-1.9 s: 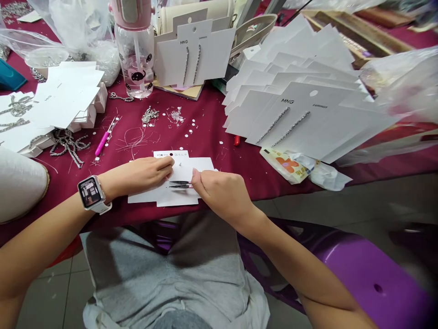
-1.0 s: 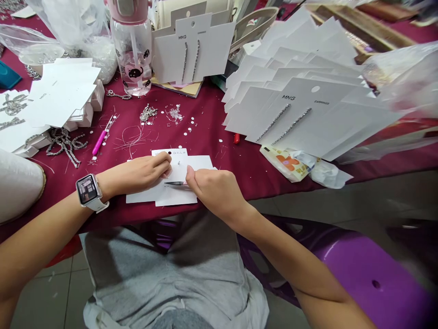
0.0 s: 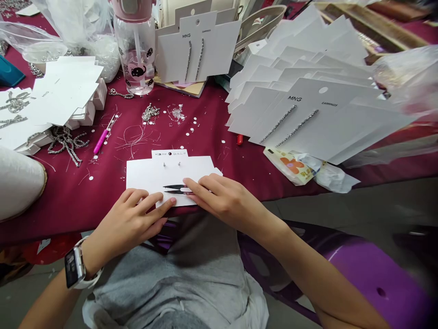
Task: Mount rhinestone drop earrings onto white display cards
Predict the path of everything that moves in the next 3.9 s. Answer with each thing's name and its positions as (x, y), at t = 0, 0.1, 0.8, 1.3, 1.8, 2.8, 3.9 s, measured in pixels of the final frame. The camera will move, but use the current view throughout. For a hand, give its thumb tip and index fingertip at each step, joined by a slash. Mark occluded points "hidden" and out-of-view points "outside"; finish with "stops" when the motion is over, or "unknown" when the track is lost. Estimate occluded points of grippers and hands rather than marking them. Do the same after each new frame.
pink thread snips with black blades: (186, 189) (186, 190) (186, 191) (234, 149) (234, 156) stops
white display card with rhinestone earrings: (173, 179) (173, 179) (173, 178) (172, 182) (171, 196) outside (304, 114)
white display card with rhinestone earrings: (197, 51) (197, 51) (197, 51) (197, 51) (197, 51) (197, 51) (185, 51)
left hand: (162, 217)/(175, 200) (163, 217)/(175, 200) (162, 216)/(174, 199) (150, 204)/(150, 201) (161, 220)/(160, 200) (136, 192)/(131, 178) (100, 176)/(94, 157)
right hand: (191, 195)/(187, 183) (191, 195)/(187, 183) (195, 194)/(185, 187) (229, 155)/(231, 144) (192, 170)/(195, 170) outside (187, 40)/(194, 19)

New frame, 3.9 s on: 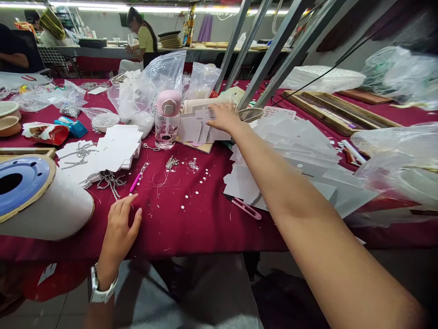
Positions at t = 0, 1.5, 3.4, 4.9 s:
white display card with rhinestone earrings: (203, 126) (179, 226) (178, 215) (173, 217)
left hand: (139, 210)/(137, 195) (147, 221)/(144, 211) unknown
right hand: (205, 121)/(210, 110) (166, 188)/(166, 186) (189, 203)/(190, 208) (181, 204)/(187, 209)

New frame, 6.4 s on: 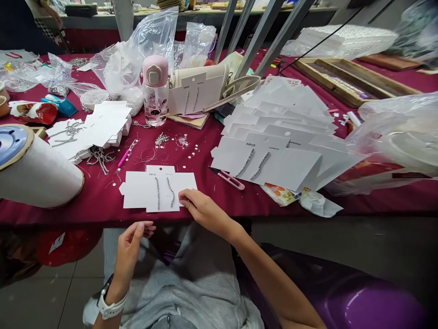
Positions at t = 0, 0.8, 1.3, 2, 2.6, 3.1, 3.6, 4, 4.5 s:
white display card with rhinestone earrings: (160, 190) (161, 190) (163, 181) (160, 167) (158, 171) (161, 175) (162, 177) (163, 177) (167, 179)
left hand: (144, 222)/(151, 222) (131, 210)/(130, 210) (170, 192)/(144, 180) (152, 186)/(144, 172) (153, 191)/(157, 181) (163, 194)/(161, 177) (165, 194)/(159, 175) (164, 190)/(162, 176) (168, 190)/(164, 177)
right hand: (181, 201)/(181, 205) (182, 197)/(182, 200) (182, 198)/(182, 201) (189, 182)/(185, 184) (165, 187)/(154, 177) (171, 181)/(159, 166) (168, 185)/(160, 174) (172, 182)/(169, 184) (169, 178)/(162, 185)

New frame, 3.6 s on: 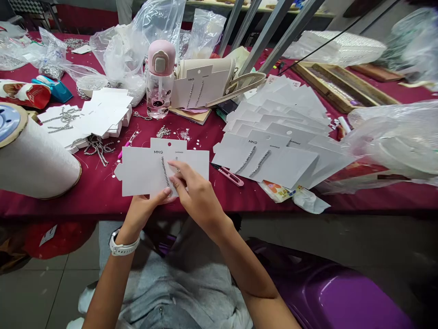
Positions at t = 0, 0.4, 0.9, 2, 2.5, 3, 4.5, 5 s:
left hand: (169, 187)/(161, 168) (168, 183)/(165, 169) (171, 183)/(166, 170) (176, 184)/(172, 174) (173, 184)/(172, 177) (172, 184)/(172, 177) (172, 184)/(173, 180) (172, 186)/(171, 175)
right hand: (173, 178)/(164, 166) (178, 174)/(175, 177) (174, 171)/(166, 177) (175, 177)/(169, 183) (170, 179)/(169, 185) (169, 179)/(168, 183) (169, 180)/(170, 185) (166, 176)/(167, 181)

